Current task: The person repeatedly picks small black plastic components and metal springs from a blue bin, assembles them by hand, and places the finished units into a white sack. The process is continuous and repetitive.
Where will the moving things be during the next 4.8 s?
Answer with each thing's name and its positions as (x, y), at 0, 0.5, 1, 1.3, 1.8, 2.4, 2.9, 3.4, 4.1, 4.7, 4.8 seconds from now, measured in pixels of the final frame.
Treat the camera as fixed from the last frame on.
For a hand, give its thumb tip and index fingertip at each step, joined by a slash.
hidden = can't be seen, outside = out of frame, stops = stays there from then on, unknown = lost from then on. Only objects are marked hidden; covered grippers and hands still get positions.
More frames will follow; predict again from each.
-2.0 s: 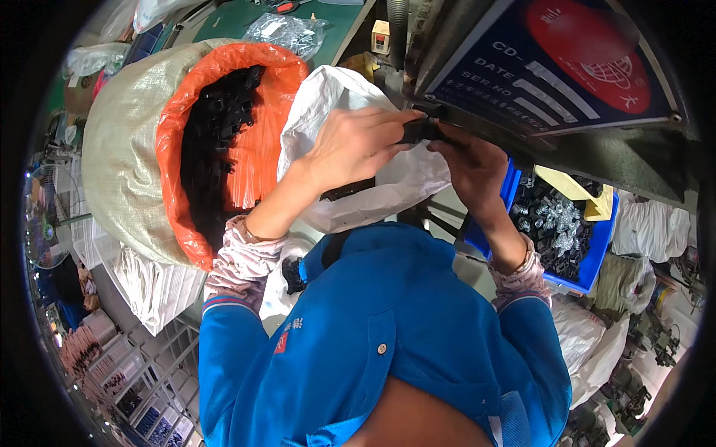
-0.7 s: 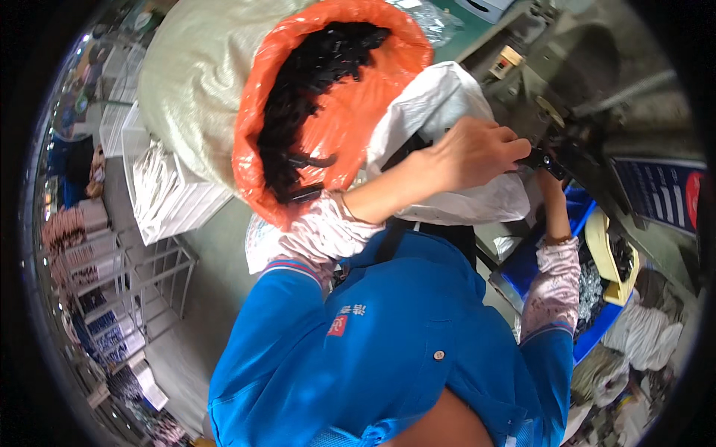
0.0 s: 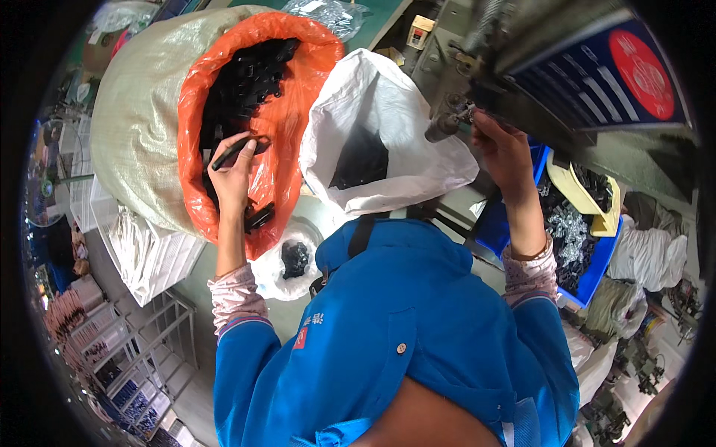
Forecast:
black curved plastic lever: (233, 151) (394, 154) (467, 223) (481, 204) hidden hidden (521, 208) (505, 198) (490, 205) (483, 202) (482, 200)
small black plastic slider: hidden hidden hidden hidden hidden hidden (538, 212) (523, 206) (517, 204) (503, 204) (503, 205)
small metal coil spring: hidden hidden hidden hidden (544, 247) (535, 240) (541, 237) (533, 216) (511, 208) (491, 201) (492, 203)
left hand: (254, 146)/(252, 140) (373, 140)/(373, 135) (439, 233)/(443, 195) (487, 216)/(481, 210) (517, 213)/(519, 205) (518, 215)/(522, 208) (540, 206)/(534, 202) (522, 199)/(515, 195) (510, 211)/(503, 201) (493, 213)/(493, 194) (492, 211)/(489, 196)
right hand: (480, 118)/(476, 111) (464, 118)/(452, 108) (475, 237)/(483, 219) (529, 237)/(534, 231) (543, 252)/(547, 250) (537, 247)/(541, 239) (542, 246)/(546, 236) (531, 221)/(537, 217) (498, 221)/(522, 191) (517, 208)/(509, 197) (516, 210)/(509, 198)

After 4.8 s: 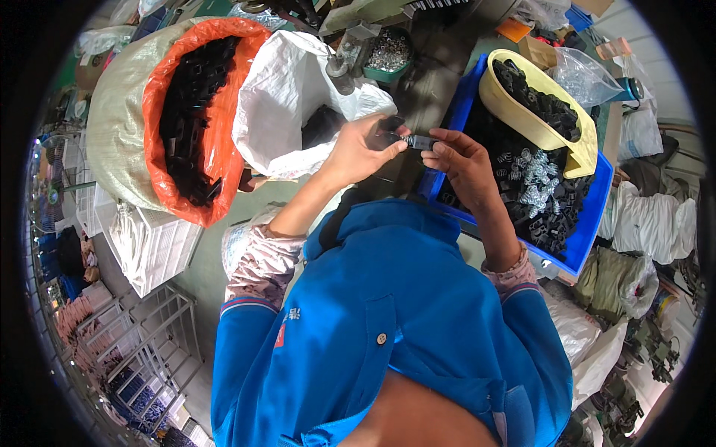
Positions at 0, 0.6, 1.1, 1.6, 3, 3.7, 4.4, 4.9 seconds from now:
black curved plastic lever: (383, 134) (375, 117) (390, 163) (400, 165) (408, 137) (352, 102) (326, 77) (335, 63)
small black plastic slider: (423, 142) (427, 134) (442, 125) (428, 137) hidden hidden hidden hidden
small metal coil spring: (408, 141) (412, 133) (428, 136) hidden hidden hidden hidden hidden
black plastic hinge piece: hidden hidden hidden hidden (506, 71) (395, 87) (355, 68) (365, 59)
left hand: (404, 147)/(401, 132) (398, 130)/(395, 125) (406, 164)/(411, 140) (413, 167)/(418, 149) (416, 142)/(396, 144) (358, 116)/(343, 116) (314, 91)/(320, 73) (323, 77)/(323, 63)
right hand: (439, 144)/(432, 135) (443, 138)/(436, 126) (460, 121)/(456, 115) (436, 134)/(434, 127) (505, 80)/(517, 89) (406, 89)/(401, 75) (351, 82)/(351, 61) (357, 71)/(362, 54)

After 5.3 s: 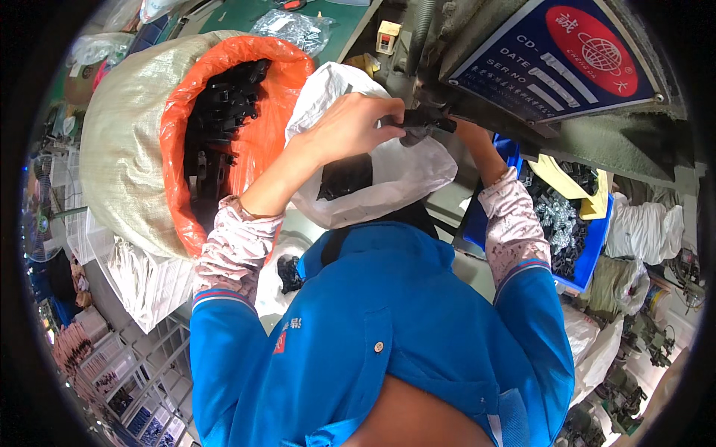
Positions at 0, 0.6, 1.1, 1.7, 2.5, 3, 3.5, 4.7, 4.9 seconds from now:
black curved plastic lever: (412, 118) (361, 146) hidden hidden hidden hidden hidden hidden hidden
black curved plastic lever: (249, 239) (249, 239) (249, 220) (344, 188) (460, 200) (495, 249) (497, 221) stops
small black plastic slider: hidden hidden hidden hidden hidden (498, 251) (503, 225) (502, 214) (505, 212)
small metal coil spring: hidden hidden hidden hidden hidden hidden (522, 222) (508, 211) (501, 207)
left hand: (396, 132)/(395, 118) (339, 173)/(331, 146) (251, 232)/(243, 216) (319, 167)/(335, 150) (466, 197)/(463, 190) (488, 254)/(500, 241) (500, 237)/(500, 220) (491, 223)/(507, 208) (497, 222)/(507, 205)
right hand: (443, 98)/(442, 85) (456, 104)/(457, 95) (458, 95)/(462, 83) (434, 112)/(427, 108) (498, 201)/(502, 197) (512, 248)/(506, 249) (524, 224)/(524, 223) (515, 216)/(511, 197) (518, 202)/(497, 203)

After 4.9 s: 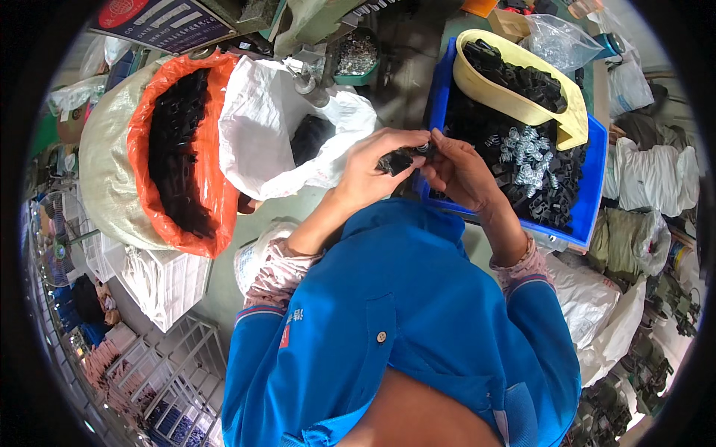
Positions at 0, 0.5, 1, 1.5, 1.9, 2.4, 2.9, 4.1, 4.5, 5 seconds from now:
black curved plastic lever: (395, 161) (372, 141) (372, 149) (393, 171) (404, 170) (414, 146) (372, 120) (302, 95) (300, 78) (309, 80)
small black plastic slider: (424, 149) (414, 140) (419, 130) (435, 126) (428, 138) hidden hidden hidden hidden hidden
small metal coil spring: (418, 144) (399, 136) (403, 134) (424, 140) hidden hidden hidden hidden hidden hidden
black plastic hinge piece: hidden hidden hidden hidden hidden hidden (489, 40) (330, 85) (320, 73) (336, 73)
left hand: (415, 162)/(416, 138) (391, 144)/(386, 137) (380, 127)/(385, 119) (410, 167)/(418, 147) (419, 166)/(423, 149) (420, 150)/(408, 146) (383, 126)/(367, 135) (292, 116)/(291, 99) (291, 94)/(296, 71) (285, 98)/(282, 87)
right hand: (440, 135)/(418, 142) (431, 140)/(419, 133) (436, 131)/(425, 119) (448, 121)/(444, 112) (437, 135)/(436, 125) (446, 138)/(439, 131) (485, 44)/(484, 27) (323, 92)/(320, 80) (323, 77)/(327, 71) (359, 61)/(352, 62)

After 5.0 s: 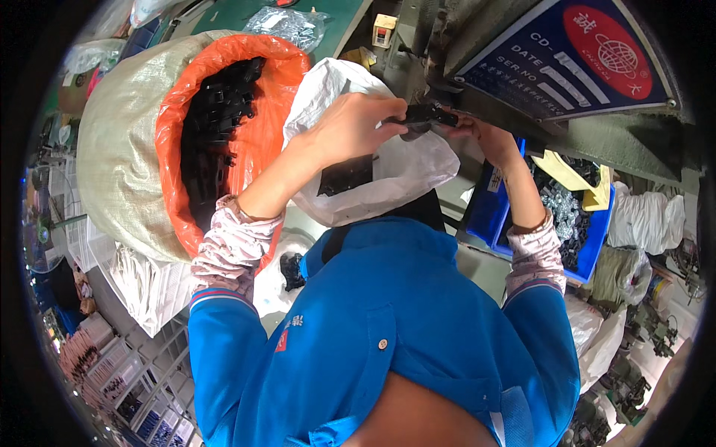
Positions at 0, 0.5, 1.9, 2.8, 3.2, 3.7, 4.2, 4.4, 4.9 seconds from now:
black curved plastic lever: (414, 114) (429, 108) hidden hidden hidden hidden hidden hidden hidden
black curved plastic lever: hidden hidden (211, 161) (498, 205) (488, 202) (491, 202) (485, 205) (479, 202) (458, 195)
small black plastic slider: hidden hidden hidden (515, 213) (506, 212) (508, 210) (501, 210) (497, 204) (488, 192)
small metal coil spring: hidden hidden hidden hidden hidden hidden (513, 216) (507, 204) (478, 183)
left hand: (399, 131)/(396, 116) (404, 133)/(404, 117) (184, 142)/(197, 132) (513, 217)/(510, 203) (503, 216)/(503, 202) (503, 219)/(504, 202) (499, 222)/(501, 207) (495, 217)/(495, 198) (478, 200)/(472, 192)
right hand: (459, 107)/(447, 105) (455, 93)/(454, 88) (442, 151)/(446, 143) (511, 223)/(515, 218) (532, 224)/(532, 221) (522, 216)/(523, 216) (520, 221)/(519, 215) (511, 213)/(511, 205) (496, 204)/(486, 189)

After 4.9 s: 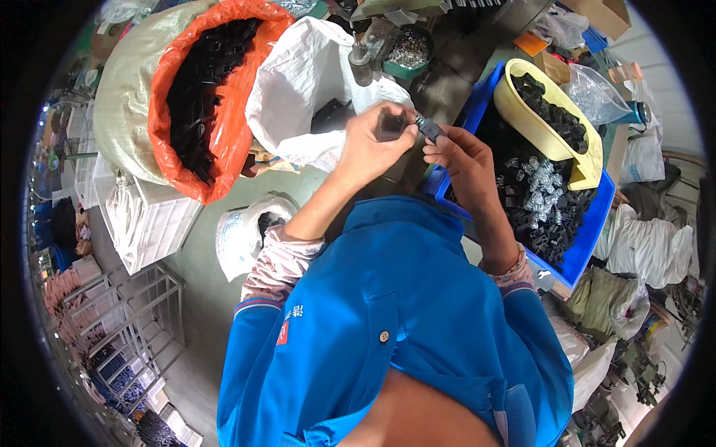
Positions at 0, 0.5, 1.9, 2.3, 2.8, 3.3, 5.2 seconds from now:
black curved plastic lever: (389, 124) (387, 121) (409, 166) (438, 138) (425, 121) (399, 100) (366, 57)
small black plastic slider: (431, 131) (436, 132) (445, 141) hidden hidden hidden hidden
black plastic hinge piece: hidden hidden hidden hidden hidden (452, 93) (393, 60)
left hand: (414, 133)/(407, 123) (414, 134)/(410, 134) (433, 158)/(439, 144) (448, 143)/(436, 138) (432, 124)/(413, 129) (398, 114)/(382, 112) (333, 58)/(337, 47)
right hand: (439, 143)/(432, 130) (448, 139)/(444, 124) (456, 137)/(452, 131) (469, 143)/(462, 131) (530, 72)/(533, 65) (470, 93)/(462, 81) (421, 65)/(422, 57)

